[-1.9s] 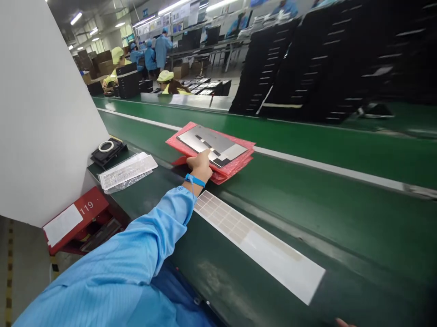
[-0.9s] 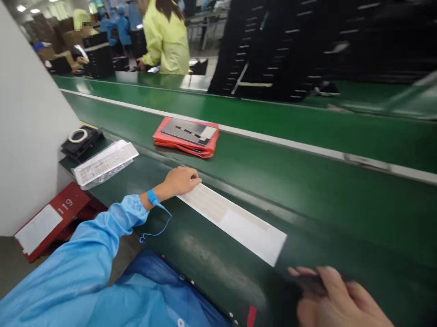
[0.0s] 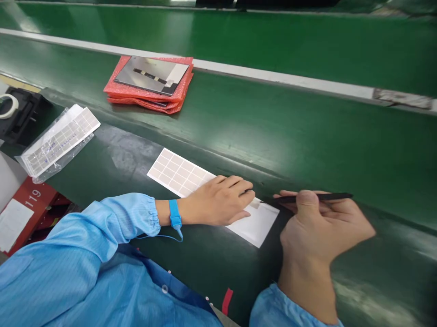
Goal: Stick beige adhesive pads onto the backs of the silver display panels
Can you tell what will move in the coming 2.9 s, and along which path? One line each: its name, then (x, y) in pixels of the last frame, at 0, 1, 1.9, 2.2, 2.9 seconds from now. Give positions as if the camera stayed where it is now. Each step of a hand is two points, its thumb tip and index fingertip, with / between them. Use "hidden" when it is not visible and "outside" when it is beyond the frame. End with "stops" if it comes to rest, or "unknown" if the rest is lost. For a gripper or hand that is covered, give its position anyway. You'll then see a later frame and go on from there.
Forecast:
black tweezers: (311, 198) (304, 197) outside outside outside
beige adhesive pad: (255, 203) (255, 203) (430, 244) outside outside
left hand: (249, 213)/(247, 197) (247, 213)/(247, 196) (236, 202)/(238, 189) (241, 195)/(238, 189) (380, 294)/(381, 255)
right hand: (298, 193)/(303, 196) (294, 193)/(297, 196) outside outside outside

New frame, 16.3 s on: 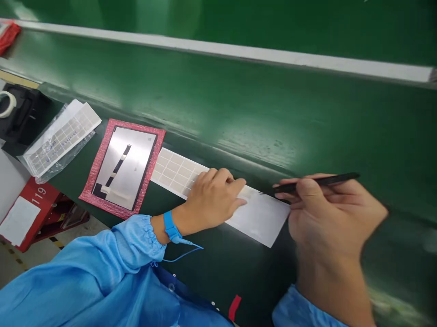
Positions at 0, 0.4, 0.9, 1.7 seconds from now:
black tweezers: (313, 183) (312, 186) (305, 187) (302, 186)
right hand: (295, 185)/(305, 186) (295, 185)/(302, 187) (290, 186)/(297, 188) (287, 185)/(294, 185)

